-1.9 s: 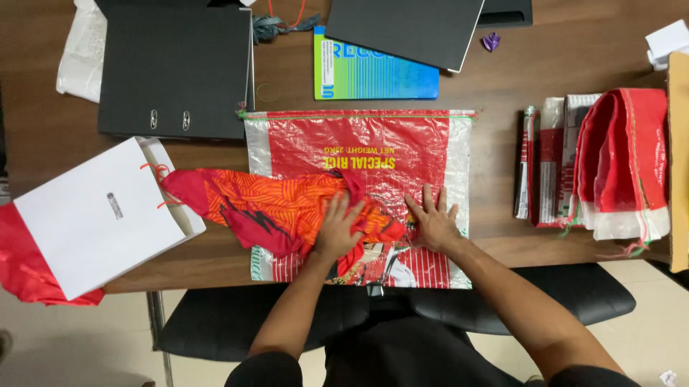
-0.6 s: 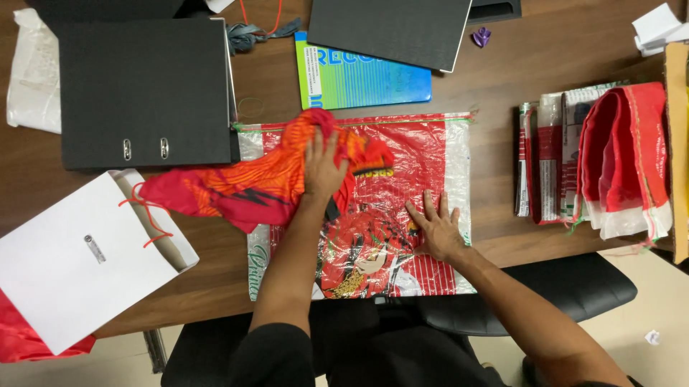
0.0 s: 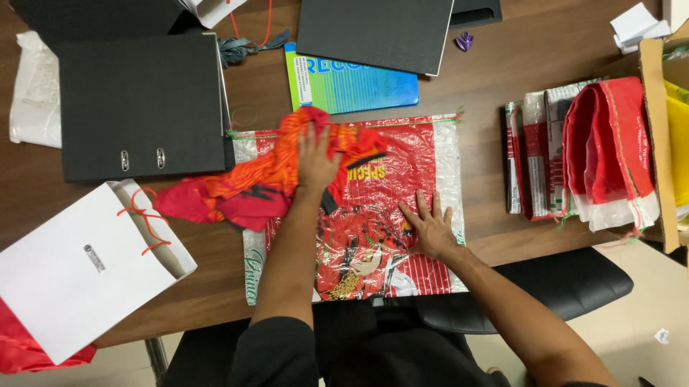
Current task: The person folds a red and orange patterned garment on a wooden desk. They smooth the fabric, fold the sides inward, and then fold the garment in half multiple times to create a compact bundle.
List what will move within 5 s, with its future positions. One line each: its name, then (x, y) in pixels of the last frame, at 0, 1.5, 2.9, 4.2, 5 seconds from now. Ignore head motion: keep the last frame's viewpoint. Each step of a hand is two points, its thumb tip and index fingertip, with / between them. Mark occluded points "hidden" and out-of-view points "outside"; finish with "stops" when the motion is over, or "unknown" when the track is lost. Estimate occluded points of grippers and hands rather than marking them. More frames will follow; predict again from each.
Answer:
red and orange patterned garment: (278, 172) (291, 244) (278, 227) (366, 236) (346, 209)
left hand: (342, 151)/(325, 125) (385, 254)/(373, 222) (352, 244)/(340, 214) (445, 284)/(452, 253) (414, 237)/(413, 203)
right hand: (409, 259)/(401, 202) (405, 268)/(399, 208) (436, 227)/(423, 195) (431, 206)/(430, 181) (430, 208)/(431, 182)

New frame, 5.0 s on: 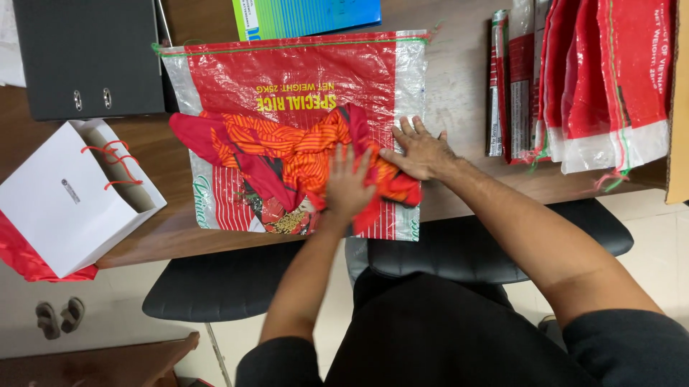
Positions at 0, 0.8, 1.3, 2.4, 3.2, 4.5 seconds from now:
red and orange patterned garment: (296, 156) (272, 145) (311, 122) (337, 86) (324, 84) (271, 136)
left hand: (376, 187)/(373, 150) (333, 149)/(312, 118) (406, 148)/(413, 106) (428, 81)/(430, 47) (418, 106)/(418, 69) (333, 164)/(316, 140)
right hand: (380, 154)/(395, 124) (387, 185)/(382, 151) (378, 203)/(385, 174) (395, 174)/(391, 132) (389, 178)/(396, 131) (381, 189)/(386, 138)

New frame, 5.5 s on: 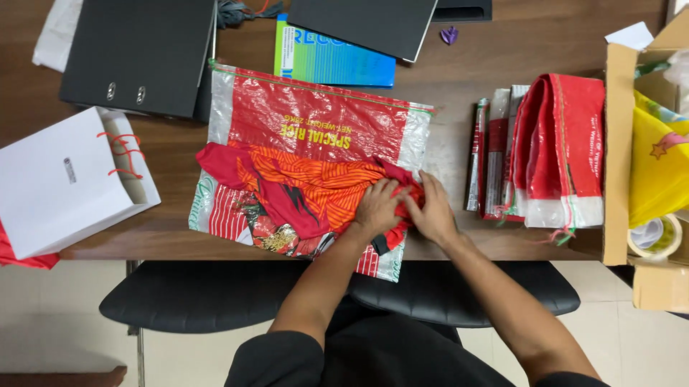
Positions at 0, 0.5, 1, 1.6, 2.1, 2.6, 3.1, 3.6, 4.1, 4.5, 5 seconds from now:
red and orange patterned garment: (314, 191) (321, 165) (294, 193) (102, 211) (123, 224) (195, 235) (200, 233) (225, 232) (246, 236) (218, 238) (225, 245)
red and white printed rice sack: (312, 172) (306, 165) (307, 170) (320, 182) (328, 178) (368, 172) (356, 173) (342, 175) stops
left hand: (400, 216)/(409, 187) (406, 166)/(411, 140) (341, 233)/(338, 216) (76, 234)/(64, 219) (102, 218)/(70, 197) (204, 217)/(206, 208) (216, 221)/(222, 210) (263, 222)/(261, 198) (327, 249)/(326, 214) (288, 214)/(273, 194) (285, 231)/(274, 215)
right hand: (406, 197)/(422, 170) (383, 244)/(383, 226) (366, 250)/(380, 242) (338, 254)/(328, 235) (390, 209)/(395, 208) (409, 90)/(415, 58) (348, 240)/(358, 208) (347, 243)/(353, 213) (352, 232)/(344, 197) (335, 241)/(336, 195) (335, 237)/(335, 192)

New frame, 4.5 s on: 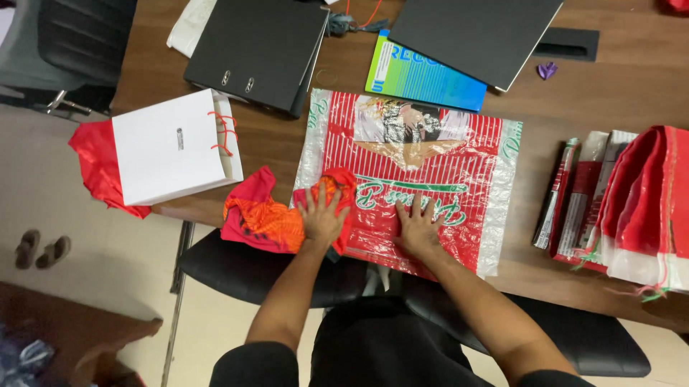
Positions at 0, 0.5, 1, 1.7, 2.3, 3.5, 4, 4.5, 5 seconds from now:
red and orange patterned garment: (282, 218) (286, 226) (296, 229) (290, 211) (302, 206) (291, 211) (290, 211) (306, 227) (316, 219)
left hand: (350, 209)/(339, 188) (343, 225)/(334, 208) (349, 226)/(349, 212) (367, 198)/(366, 178) (356, 175)/(355, 153) (334, 188)/(328, 166) (346, 197)/(348, 169) (369, 206)/(366, 185) (394, 196)/(397, 174)

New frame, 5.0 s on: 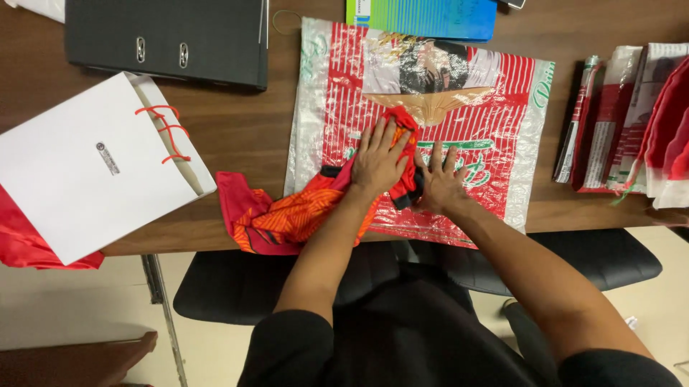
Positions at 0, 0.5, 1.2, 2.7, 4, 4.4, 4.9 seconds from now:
red and orange patterned garment: (318, 202) (309, 201) (318, 198) (312, 159) (321, 195) (287, 203) (330, 229)
red and white printed rice sack: (418, 131) (413, 149) (412, 152) (412, 152) (412, 152) (412, 152) (411, 165)
left hand: (408, 158)/(407, 130) (374, 149)/(365, 121) (378, 146)/(368, 120) (370, 86)/(356, 59) (404, 141)/(390, 115) (327, 156)/(309, 133) (404, 207)/(400, 178)
right hand: (410, 211)/(416, 148) (431, 187)/(420, 122) (426, 171)/(414, 125) (427, 170)/(416, 136) (425, 169)/(413, 126) (426, 178)/(412, 125) (434, 186)/(434, 141)

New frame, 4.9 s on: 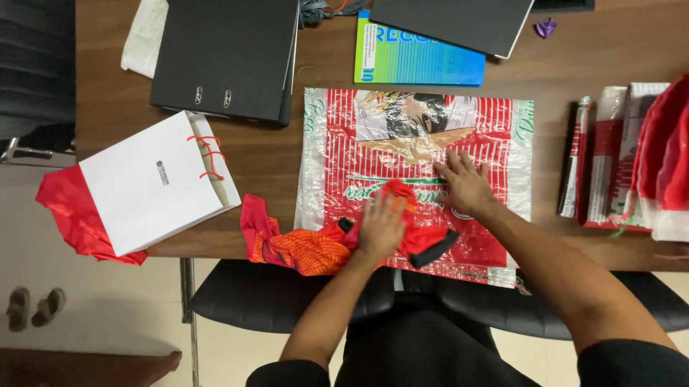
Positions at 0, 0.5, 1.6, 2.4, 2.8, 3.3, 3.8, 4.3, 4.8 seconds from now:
red and orange patterned garment: (339, 239) (313, 241) (342, 255) (431, 263) (444, 226) (379, 223) (397, 222) (395, 228) (353, 227)
red and white printed rice sack: (415, 185) (395, 187) (400, 181) (406, 177) (409, 174) stops
left hand: (407, 221)/(403, 195) (353, 205)/(345, 185) (373, 225)/(375, 206) (442, 241)/(455, 213) (507, 191)/(506, 167) (396, 198)/(390, 173) (473, 226)/(475, 200) (477, 239)/(483, 226) (418, 222)/(419, 206)
right hand: (436, 204)/(435, 163) (479, 242)/(500, 221) (499, 220)/(482, 221) (512, 214)/(509, 202) (500, 240)/(488, 208) (502, 220)/(494, 192) (494, 224)/(487, 193) (490, 214)/(484, 187) (474, 217)/(489, 178)

